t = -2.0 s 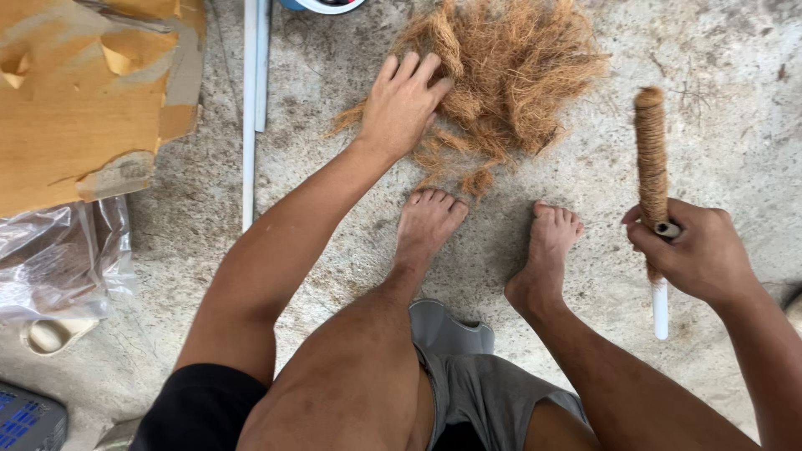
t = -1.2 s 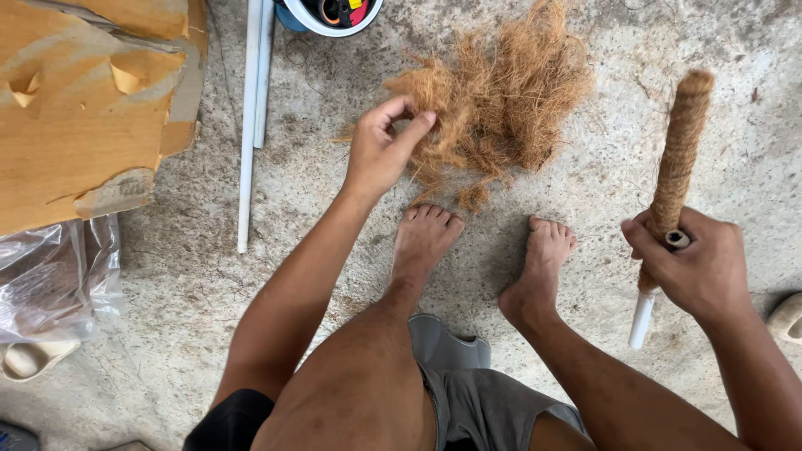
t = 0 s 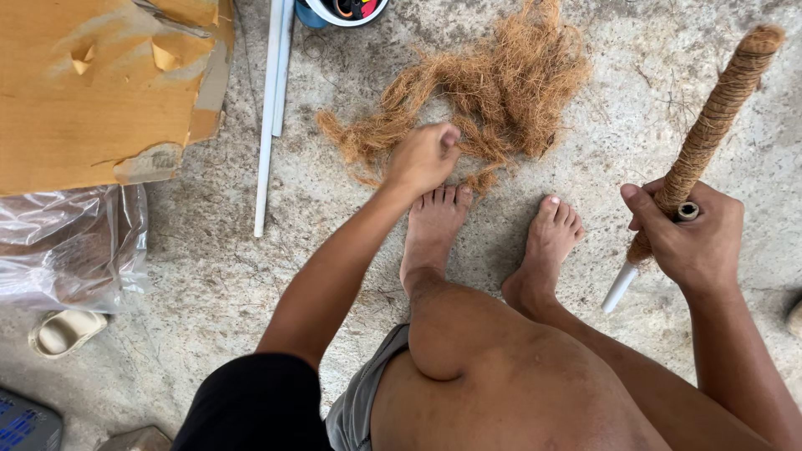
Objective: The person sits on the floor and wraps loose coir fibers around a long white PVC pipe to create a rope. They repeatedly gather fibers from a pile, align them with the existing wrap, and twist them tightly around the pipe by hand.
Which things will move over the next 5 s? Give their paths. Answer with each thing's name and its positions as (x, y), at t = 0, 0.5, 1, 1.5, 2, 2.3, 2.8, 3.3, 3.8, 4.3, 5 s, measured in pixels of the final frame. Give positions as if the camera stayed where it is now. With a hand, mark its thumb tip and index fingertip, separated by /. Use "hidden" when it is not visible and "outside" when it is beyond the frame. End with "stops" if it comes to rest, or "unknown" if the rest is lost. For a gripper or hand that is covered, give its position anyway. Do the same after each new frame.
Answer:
coir-wrapped white PVC pipe: (684, 173) (679, 177) (621, 185) (581, 191) (578, 179) (583, 175) (590, 173) (593, 170) (592, 169) (589, 171) (599, 171)
cardboard tube thread spool: (687, 212) (680, 211) (629, 211) (598, 210) (595, 198) (600, 189) (605, 191) (607, 187) (606, 186) (603, 190) (612, 192)
pile of loose coir fibers: (489, 94) (489, 94) (489, 94) (489, 94) (489, 94) (489, 94) (499, 89) (498, 89) (499, 91) (500, 85) (476, 114)
small thin coir tuft: hidden (483, 171) (479, 156) (529, 214) (541, 201) (547, 197) (553, 194) (555, 190) (555, 187) (553, 190) (562, 188)
left hand: (453, 152)/(461, 140) (464, 168)/(469, 156) (473, 184)/(469, 153) (531, 237)/(530, 200) (532, 201)/(535, 184) (468, 162)/(472, 152) (371, 145)/(373, 100) (369, 118)/(366, 109) (348, 135)/(344, 117) (475, 97)/(454, 92) (413, 164)/(413, 164)
right hand: (629, 193)/(639, 205) (624, 192)/(631, 202) (579, 206)/(588, 210) (545, 217)/(549, 213) (547, 210)/(557, 213) (554, 200)/(563, 205) (560, 200)/(570, 206) (562, 198)/(573, 204) (560, 194)/(569, 196) (559, 198)/(569, 201) (566, 197)/(575, 204)

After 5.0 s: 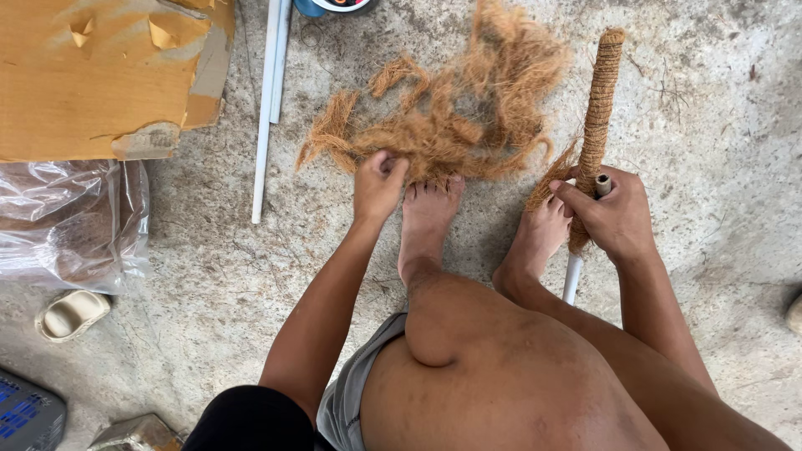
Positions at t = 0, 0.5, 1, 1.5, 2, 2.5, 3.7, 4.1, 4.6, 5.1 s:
coir-wrapped white PVC pipe: (589, 163) (602, 158) (599, 162) (588, 162) (617, 143) (550, 136) (591, 131) (586, 136) (584, 138) (542, 116)
cardboard tube thread spool: (603, 184) (614, 183) (608, 187) (596, 184) (619, 169) (570, 170) (604, 152) (598, 157) (596, 161) (563, 140)
pile of loose coir fibers: (470, 110) (468, 111) (460, 107) (432, 120) (428, 115) (439, 130) (396, 118) (395, 120) (394, 118) (393, 137)
small thin coir tuft: (551, 179) (561, 173) (559, 175) (552, 172) (560, 132) stops
left hand: (408, 159)/(408, 160) (461, 156)/(460, 151) (492, 129)/(482, 117) (408, 140)/(381, 101) (479, 128)/(470, 112) (427, 125)/(459, 129) (423, 145)/(454, 124) (425, 170)/(430, 146) (443, 125)/(452, 116) (492, 141)/(482, 117)
right hand: (556, 189)/(565, 197) (564, 181)/(571, 191) (561, 183)/(568, 192) (557, 178)/(563, 186) (574, 155)/(594, 150) (513, 174)/(516, 168) (554, 145)/(559, 145) (550, 155)/(555, 153) (550, 159)/(553, 156) (505, 155)/(521, 167)

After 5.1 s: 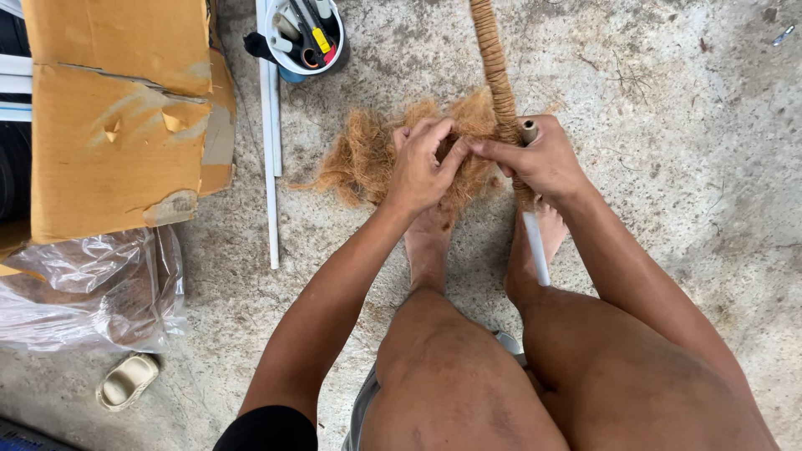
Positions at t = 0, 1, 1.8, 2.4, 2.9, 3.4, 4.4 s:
coir-wrapped white PVC pipe: (505, 113) (616, 124) hidden (265, 185) (476, 133) (453, 79) (392, 103)
cardboard tube thread spool: (529, 130) (675, 151) hidden (379, 240) (634, 102) hidden (521, 104)
pile of loose coir fibers: (382, 157) (414, 168) stops
handful-sized wad of coir: (461, 144) (456, 186) outside (247, 270) (306, 179) (410, 214) (353, 237)
left hand: (467, 143)/(456, 124) (455, 200)/(443, 158) outside/(148, 411) (281, 342)/(327, 227) (273, 185)/(329, 124) (377, 230)/(444, 165) (389, 293)/(398, 213)
right hand: (479, 153)/(498, 162) (522, 215)/(538, 165) unknown

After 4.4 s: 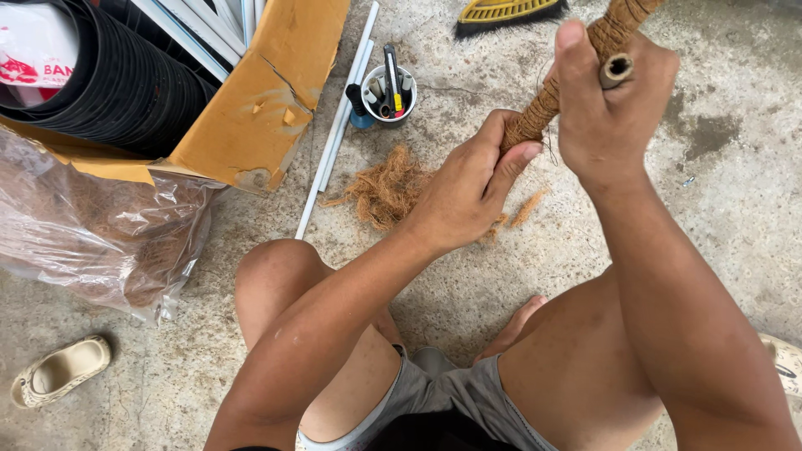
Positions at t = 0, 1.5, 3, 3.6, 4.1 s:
coir-wrapped white PVC pipe: (574, 69) (435, 42) (587, 289) (538, 93) (584, 255)
cardboard tube thread spool: (614, 71) (655, 111) hidden (461, 295) (598, 91)
left hand: (535, 149)/(525, 139) (444, 81)/(437, 116) (499, 261)/(487, 254) (455, 123)/(447, 128) (500, 227)/(485, 226)
right hand: (575, 29)/(577, 102) (607, 78)/(607, 124) unknown

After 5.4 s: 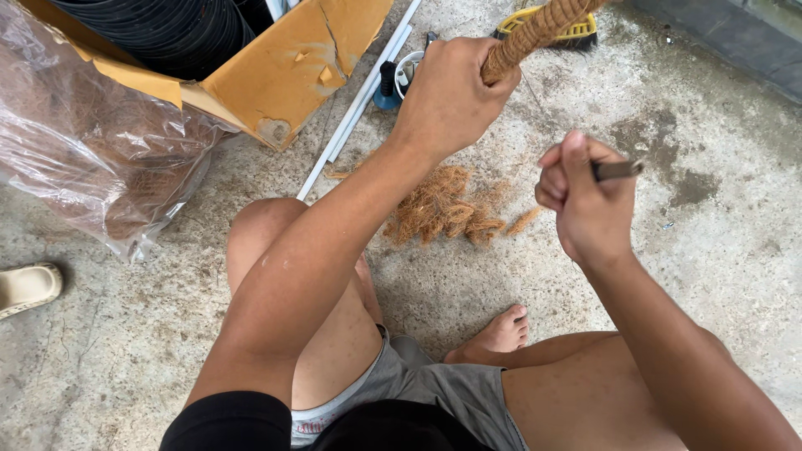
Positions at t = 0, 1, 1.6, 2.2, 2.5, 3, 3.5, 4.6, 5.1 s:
coir-wrapped white PVC pipe: (520, 44) (603, 234) (571, 73) (535, 20) outside outside (609, 36) (593, 93) (572, 74)
cardboard tube thread spool: (610, 170) (601, 142) (592, 135) (600, 95) (603, 88) (613, 95) (471, 234) (610, 174) (605, 181)
left hand: (513, 78)/(506, 80) (533, 224)/(520, 221) (510, 99)/(495, 101) (497, 77)/(481, 87) (468, 70)/(449, 80) (469, 40)/(464, 41) (511, 80)/(496, 77) (548, 144)/(536, 138) (526, 96)/(506, 98)
right hand: (566, 137)/(544, 174) (552, 153)/(601, 186) (545, 115)/(545, 164) (576, 60)/(552, 78) (595, 39)/(551, 85) (589, 57)/(567, 88) (459, 197)/(492, 214) (570, 146)/(584, 198) (571, 140)/(566, 198)

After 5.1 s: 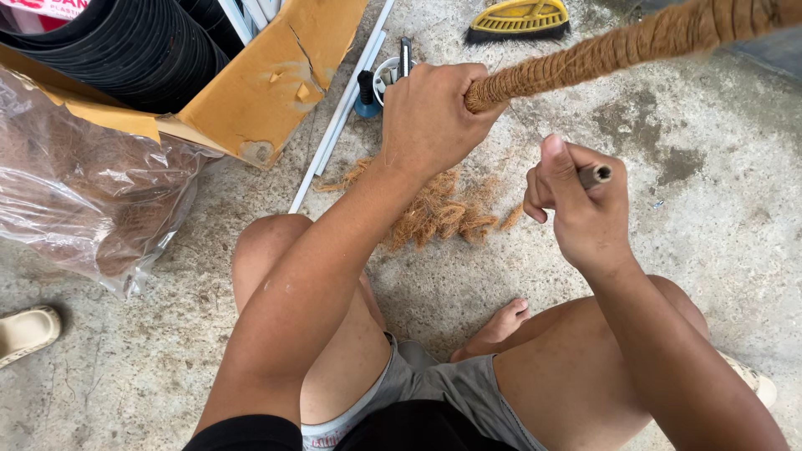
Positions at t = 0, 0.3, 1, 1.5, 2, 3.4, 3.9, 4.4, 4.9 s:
coir-wrapped white PVC pipe: (551, 71) (503, 36) (618, 216) (611, 195) (550, 64) (617, 229) (608, 192) (543, 50) (522, 40)
cardboard tube thread spool: (594, 177) (633, 144) (623, 136) (631, 122) (578, 165) (626, 85) (607, 137) (568, 177) (618, 120)
left hand: (508, 97)/(489, 100) (504, 77)/(494, 89) (538, 184)/(524, 187) (553, 196)/(528, 203) (517, 106)/(492, 122) (536, 198)/(527, 200) (545, 200)/(524, 205) (492, 87)/(480, 81) (500, 97)/(480, 121)
right hand: (557, 139)/(557, 196) (598, 115)/(578, 167) (569, 140)/(632, 153) (568, 128)/(610, 166) (541, 142)/(555, 193) (581, 106)/(634, 121) (558, 139)/(594, 175) (535, 147)/(540, 206) (590, 96)/(578, 150)

